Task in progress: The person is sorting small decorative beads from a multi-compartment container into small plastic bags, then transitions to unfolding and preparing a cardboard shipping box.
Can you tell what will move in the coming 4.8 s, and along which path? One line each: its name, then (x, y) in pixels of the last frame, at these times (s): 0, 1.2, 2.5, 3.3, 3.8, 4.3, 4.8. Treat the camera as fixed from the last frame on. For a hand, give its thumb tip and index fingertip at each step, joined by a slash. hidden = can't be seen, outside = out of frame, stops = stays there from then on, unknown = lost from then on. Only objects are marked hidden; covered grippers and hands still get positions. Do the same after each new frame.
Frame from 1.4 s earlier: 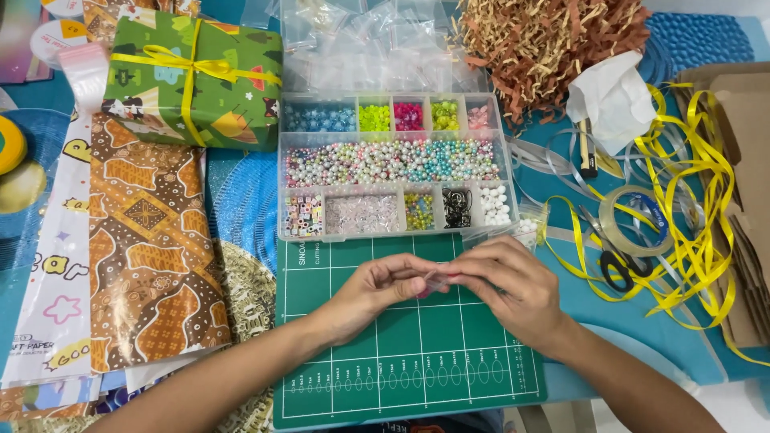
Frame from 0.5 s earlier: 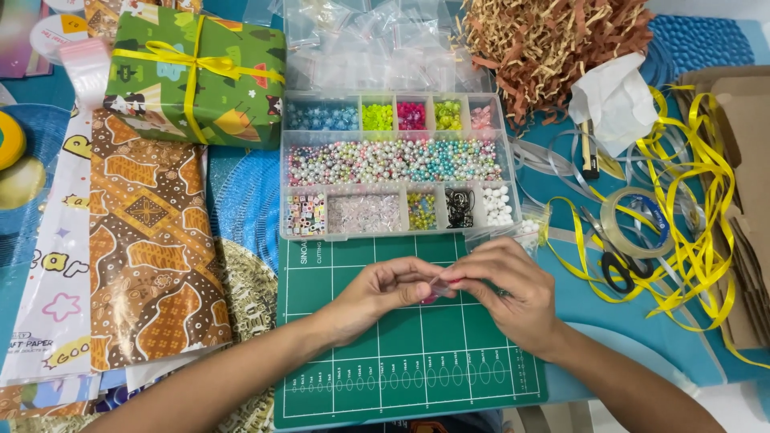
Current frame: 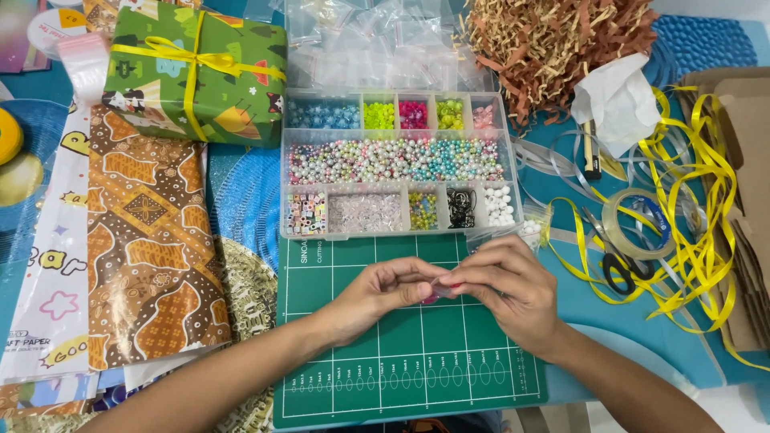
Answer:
small clear bag of pink beads: (436, 292) (437, 292) (438, 292) (438, 297) (443, 281) (428, 296) (443, 278)
left hand: (432, 286)/(449, 273) (433, 287)/(449, 274) (431, 293)/(451, 279) (434, 296)/(452, 284) (399, 260)/(405, 232) (417, 276)/(429, 253) (440, 305)/(453, 277)
right hand: (454, 280)/(449, 275) (468, 274)/(447, 274) (460, 280)/(454, 273) (442, 294)/(448, 280) (454, 292)/(458, 282) (434, 301)/(440, 288) (462, 272)/(456, 268)

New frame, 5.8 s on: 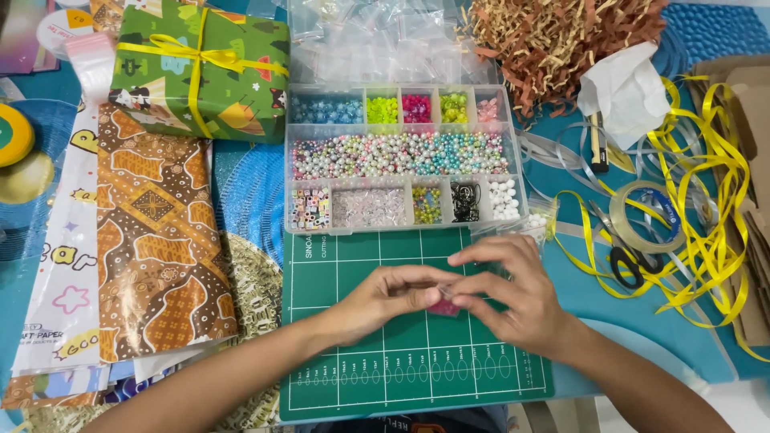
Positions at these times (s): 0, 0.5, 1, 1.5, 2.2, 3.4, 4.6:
right hand: (450, 300)/(446, 290) (454, 298)/(443, 283) (424, 108)/(414, 101) (412, 110)/(441, 133) (421, 122)/(414, 125) (469, 263)/(468, 255) (464, 290)/(457, 281)

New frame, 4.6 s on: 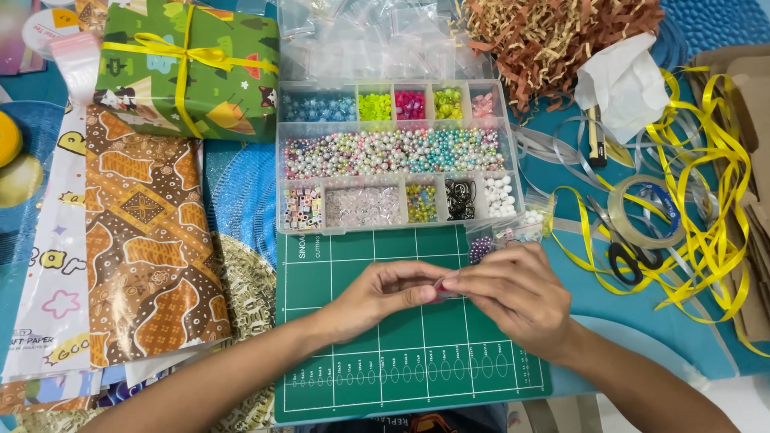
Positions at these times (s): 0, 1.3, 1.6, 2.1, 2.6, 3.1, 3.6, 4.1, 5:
pinch of pink beads: hidden hidden hidden hidden hidden (412, 112) (405, 153) hidden hidden
right hand: (459, 290)/(451, 281) (472, 265)/(454, 246) (444, 119)/(441, 107) (412, 110)/(425, 123) (416, 119)/(419, 124) (417, 116)/(416, 116) (417, 155)/(407, 151) (476, 275)/(449, 273) (456, 288)/(443, 276)

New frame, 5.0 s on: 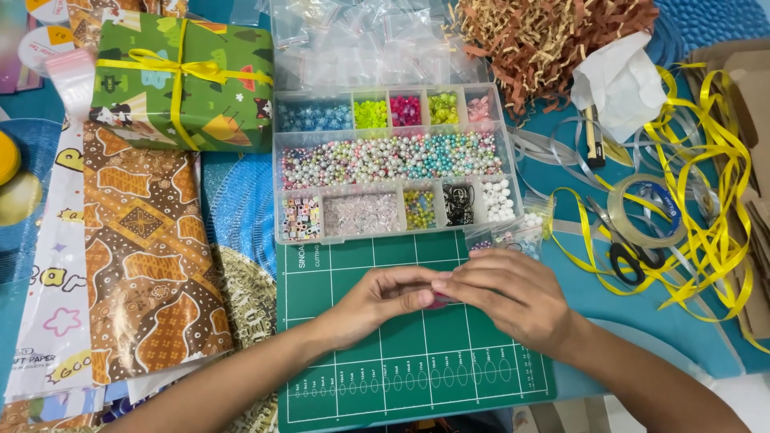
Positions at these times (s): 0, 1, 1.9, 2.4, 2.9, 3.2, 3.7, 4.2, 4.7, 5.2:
right hand: (453, 296)/(440, 283) (453, 288)/(444, 262) (453, 286)/(447, 276) (452, 289)/(451, 274) (450, 287)/(445, 271) (452, 291)/(446, 275) (457, 279)/(450, 261) (452, 291)/(443, 283) (455, 285)/(438, 278) (453, 287)/(434, 274)

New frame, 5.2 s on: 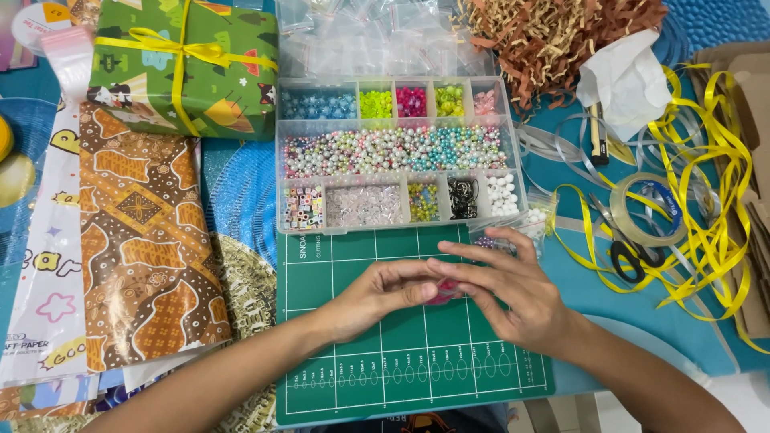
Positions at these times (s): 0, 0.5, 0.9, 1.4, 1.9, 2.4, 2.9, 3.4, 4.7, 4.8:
small clear bag of pink beads: (444, 291) (441, 291) (451, 266) (440, 276) (447, 284) (438, 277) (441, 275) (436, 283) (480, 262) (480, 262)
left hand: (442, 288)/(461, 275) (433, 281)/(455, 269) (420, 275)/(436, 240) (399, 252)/(415, 237) (451, 317)/(455, 261) (448, 301)/(460, 281) (420, 276)/(417, 230) (449, 303)/(451, 279) (423, 275)/(429, 247) (425, 276)/(431, 249)
right hand: (458, 282)/(439, 268) (464, 291)/(441, 275) (471, 269)/(476, 262) (453, 278)/(459, 276) (459, 275)/(455, 271) (464, 271)/(456, 262) (452, 277)/(454, 274) (457, 285)/(455, 284) (613, 195)/(621, 171) (727, 182)/(739, 157)

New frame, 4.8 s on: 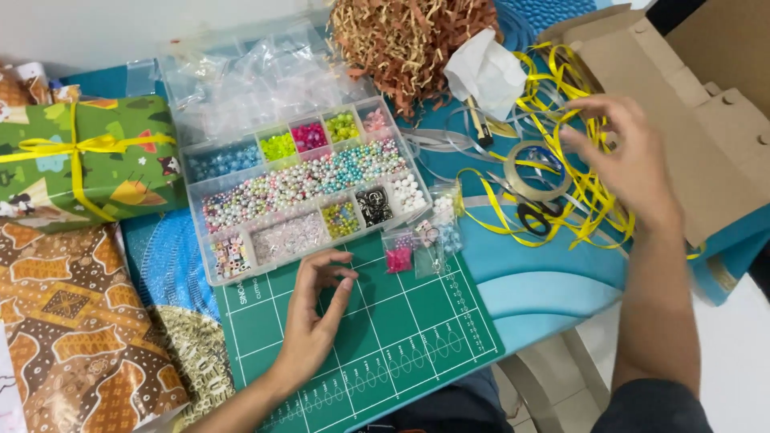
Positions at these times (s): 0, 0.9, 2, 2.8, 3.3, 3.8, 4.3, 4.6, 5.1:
flat cardboard box blank: (680, 126) (690, 129) hidden (294, 369) (322, 336) (313, 331) (316, 332) (320, 332) (310, 329)
left hand: (347, 281)/(347, 256) (360, 290)/(362, 268) (352, 319)/(386, 282) (142, 395)/(75, 353) outside/(374, 388) (378, 358)/(353, 332) (431, 375)/(404, 328) (397, 426)/(375, 360) (320, 396)/(303, 386)
right hand: (564, 131)/(568, 109) (597, 91)/(610, 91) unknown

